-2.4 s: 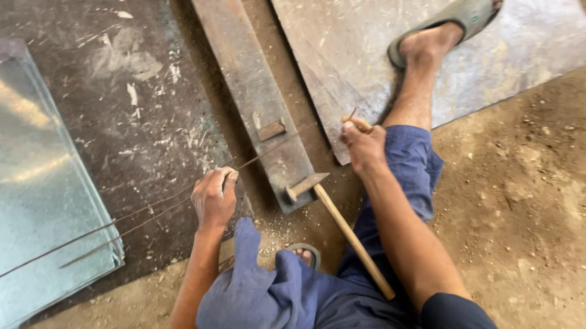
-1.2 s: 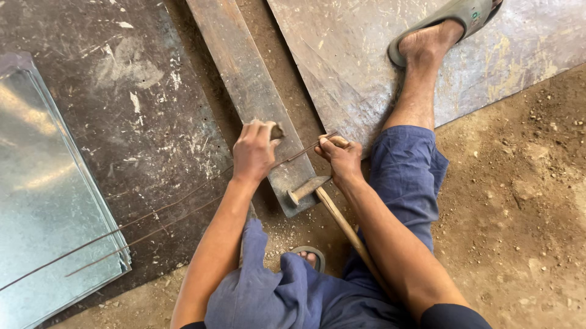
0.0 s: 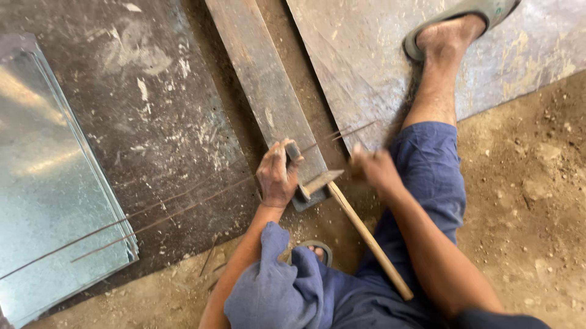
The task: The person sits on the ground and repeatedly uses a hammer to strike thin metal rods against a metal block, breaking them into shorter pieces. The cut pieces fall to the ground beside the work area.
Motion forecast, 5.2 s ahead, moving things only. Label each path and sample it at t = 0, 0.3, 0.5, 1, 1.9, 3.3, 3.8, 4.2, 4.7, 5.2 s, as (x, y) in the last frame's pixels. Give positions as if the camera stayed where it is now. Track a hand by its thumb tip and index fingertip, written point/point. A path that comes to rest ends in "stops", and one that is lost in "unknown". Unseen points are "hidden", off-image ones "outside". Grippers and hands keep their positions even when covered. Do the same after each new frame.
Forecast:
wooden-handled hammer: (355, 220) (368, 206) (372, 162) (523, 169) (372, 155) (356, 223) stops
short steel chisel: (293, 152) (295, 148) (298, 146) (301, 144) (302, 143) (282, 128) stops
long thin rusty rod: (220, 193) (220, 193) (220, 193) (220, 193) (220, 193) (202, 198) (178, 200) (143, 227) (157, 245) (224, 190)
short rusty rod piece: hidden hidden hidden hidden hidden hidden hidden (272, 191) (311, 175) hidden
left hand: (303, 154)/(287, 139) (304, 153)/(289, 137) (304, 152)/(290, 135) (308, 151)/(293, 134) (300, 146)/(292, 131) (257, 178)/(250, 182) (262, 183)/(252, 188) (191, 181)/(184, 186) (220, 187)/(223, 179) (266, 171)/(257, 163)
right hand: (357, 152)/(353, 165) (360, 213)/(370, 230) (375, 198)/(370, 204) (443, 157)/(439, 185) (386, 172)/(386, 193) (317, 158)/(336, 157) (329, 164)/(345, 168) (283, 192)/(283, 195) (296, 177)/(296, 178) (345, 134)/(344, 134)

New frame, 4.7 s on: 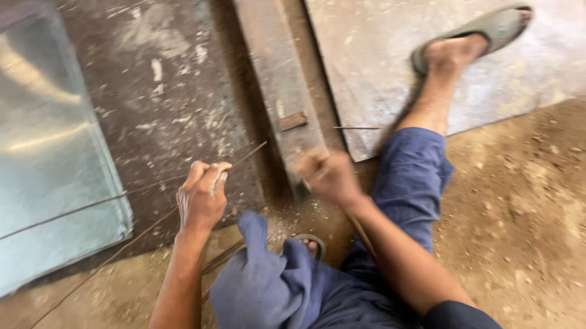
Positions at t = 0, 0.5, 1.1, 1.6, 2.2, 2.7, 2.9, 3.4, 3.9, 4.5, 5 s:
wooden-handled hammer: (355, 224) (355, 224) (355, 224) (355, 224) (355, 224) (355, 224) (355, 224) (370, 201) (396, 109) (517, 149) (368, 200)
short steel chisel: (293, 122) (293, 122) (293, 122) (295, 119) (289, 139) (296, 143) (297, 142) (300, 135) stops
long thin rusty rod: (156, 224) (229, 177) (250, 171) (255, 167) (238, 171) (237, 168) (233, 164) stops
short dark metal rod: (356, 128) (350, 137) (326, 124) (321, 129) (325, 136) (327, 138) (340, 137) (364, 130) stops
left hand: (227, 171)/(231, 163) (271, 162)/(264, 153) (272, 156)/(268, 150) (294, 131)/(291, 110) (297, 143)/(289, 129) (305, 146)/(296, 130) (305, 146)/(296, 131) (305, 141)/(292, 125) (304, 137)/(296, 123) (307, 137)/(299, 123) (303, 142)/(300, 125)
right hand: (301, 170)/(301, 171) (349, 137)/(347, 137) (333, 130)/(332, 126) (324, 126)/(321, 121) (332, 133)/(330, 131) (333, 134)/(331, 133) (354, 134)/(353, 135) (360, 206)/(367, 221) (406, 146)/(404, 160) (485, 133)/(468, 159) (368, 196)/(374, 214)

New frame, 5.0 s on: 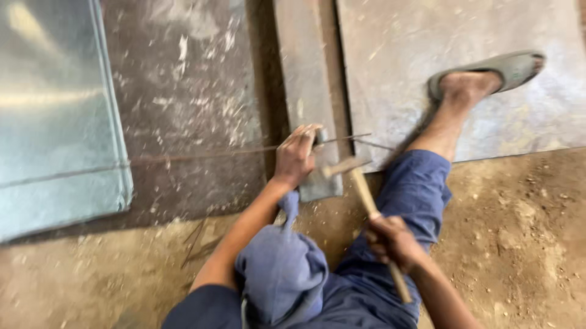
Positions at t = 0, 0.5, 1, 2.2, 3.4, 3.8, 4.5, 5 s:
wooden-handled hammer: (372, 210) (356, 216) stops
short steel chisel: (320, 137) (310, 116) (303, 116) (303, 116) (303, 116) (303, 116) (293, 121) (308, 144)
long thin rusty rod: (247, 152) (255, 143) (246, 145) (173, 206) (269, 163) (270, 166) (250, 155) (270, 156)
short dark metal rod: (375, 144) (375, 144) (375, 144) (375, 144) (332, 145) (328, 147) (329, 147) (335, 148)
left hand: (316, 144)/(317, 127) (311, 129)/(308, 109) (284, 141)/(279, 141) (219, 167)/(221, 159) (279, 159)/(281, 154) (282, 164)/(282, 159) (302, 128)/(297, 116) (315, 150)/(305, 135)
right hand: (371, 207)/(372, 226) (329, 147)/(336, 149) (347, 144)/(355, 156) (284, 187)/(283, 187) (340, 142)/(338, 139) (338, 141)/(336, 140) (345, 144)/(344, 145) (346, 144)/(344, 145)

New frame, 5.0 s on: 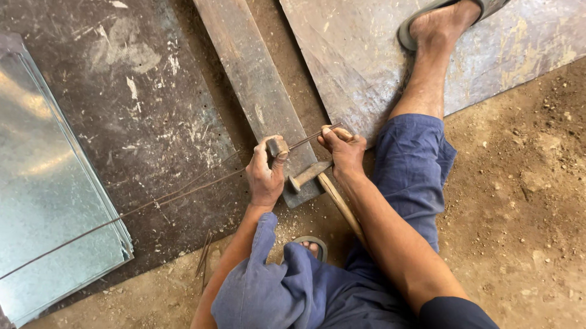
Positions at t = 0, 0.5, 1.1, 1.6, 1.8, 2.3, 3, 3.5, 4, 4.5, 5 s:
wooden-handled hammer: (344, 210) (344, 210) (341, 171) (344, 166) (404, 96) (372, 190) (346, 213) stops
short steel chisel: (277, 148) (282, 148) (288, 143) (289, 137) (289, 135) (288, 137) (271, 124) (266, 123) stops
long thin rusty rod: (244, 170) (237, 168) (237, 168) (237, 168) (237, 168) (237, 168) (242, 162) (239, 153) (203, 190) (172, 240) (252, 172)
short dark metal rod: (315, 137) (353, 119) (353, 119) (353, 119) (353, 119) (353, 119) (353, 119) (353, 119) (353, 119) (353, 119) (349, 126)
short rusty rod piece: hidden hidden hidden hidden hidden hidden hidden (301, 135) (265, 164) (233, 216) hidden
left hand: (287, 152)/(274, 137) (292, 151)/(276, 136) (297, 145)/(280, 128) (295, 140)/(282, 125) (294, 139)/(281, 124) (295, 143)/(282, 128) (277, 134)/(267, 113) (246, 151)/(248, 155) (209, 185)/(217, 183) (189, 210)/(186, 200) (263, 165)/(256, 155)
right hand: (326, 129)/(325, 131) (346, 150)/(346, 169) (345, 176)/(348, 182) (370, 164)/(376, 184) (420, 142)/(417, 167) (373, 192)/(381, 212) (303, 145)/(320, 147) (294, 135)/(302, 147) (266, 162)/(266, 172) (254, 212)/(247, 213) (341, 129)/(343, 131)

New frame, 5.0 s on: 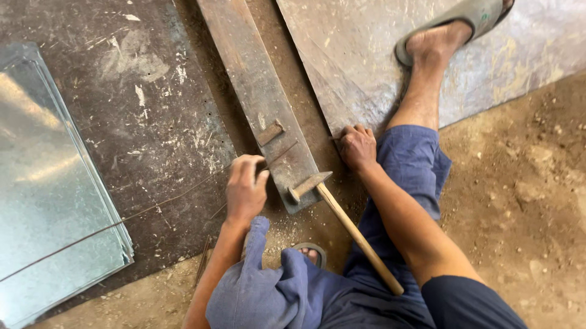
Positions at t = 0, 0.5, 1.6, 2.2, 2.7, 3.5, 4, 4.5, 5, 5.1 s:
wooden-handled hammer: (347, 222) (347, 222) (347, 222) (347, 222) (347, 222) (349, 184) (481, 180) (480, 176) (363, 202) (353, 209)
short steel chisel: (270, 133) (270, 133) (270, 133) (274, 154) (278, 156) (286, 151) (287, 147) stops
long thin rusty rod: (255, 179) (260, 169) (271, 168) (271, 167) (273, 168) (263, 168) stops
short dark metal rod: (348, 137) (329, 125) (309, 149) (308, 147) (311, 147) (357, 130) stops
left hand: (265, 173)/(259, 163) (261, 172)/(262, 163) (269, 152)/(261, 135) (280, 157)/(271, 143) (287, 161)/(273, 143) (290, 159)/(278, 141) stops
right hand: (340, 140)/(342, 142) (325, 131)/(323, 128) (319, 138)/(320, 138) (321, 138)/(322, 140) (326, 139)/(326, 141) (355, 204)/(358, 215) (490, 171)/(460, 183) (464, 158)/(445, 181) (363, 205)/(369, 226) (355, 209)/(359, 229)

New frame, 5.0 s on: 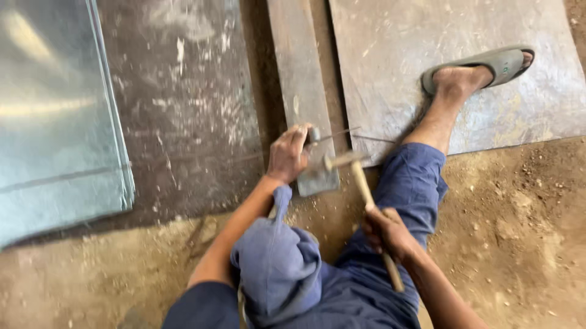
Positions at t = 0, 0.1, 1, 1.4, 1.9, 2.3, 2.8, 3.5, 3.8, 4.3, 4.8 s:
wooden-handled hammer: (370, 203) (359, 208) (353, 212) stops
short steel chisel: (313, 136) (313, 134) (296, 118) stops
long thin rusty rod: (295, 146) (295, 146) (306, 142) (290, 133) (192, 175) (183, 165) (307, 140) (317, 145) (315, 146) (316, 145) (322, 143)
short dark metal rod: (375, 139) (375, 139) (375, 139) (375, 139) (375, 139) (375, 139) (370, 145) (327, 141) (324, 141) (327, 141) (332, 142)
short rusty rod piece: hidden hidden hidden (312, 134) (270, 156) (239, 184) hidden hidden hidden hidden hidden
left hand: (310, 144)/(308, 125) (313, 144)/(308, 125) (287, 145)/(282, 144) (278, 143)/(277, 144) (198, 173)/(208, 174) (185, 179)/(186, 169) (299, 147)/(303, 136) (293, 156)/(293, 155) (295, 160)/(294, 156) (288, 132)/(283, 117) (303, 125)/(296, 117)
right hand: (366, 208)/(366, 228) (357, 210)/(355, 230) (333, 142)/(348, 148) (311, 134)/(315, 145) (272, 161)/(273, 169) (249, 190)/(248, 187) (360, 146)/(358, 146) (339, 135)/(337, 133) (336, 134)/(334, 135) (340, 135)/(339, 135) (345, 139)/(344, 141)

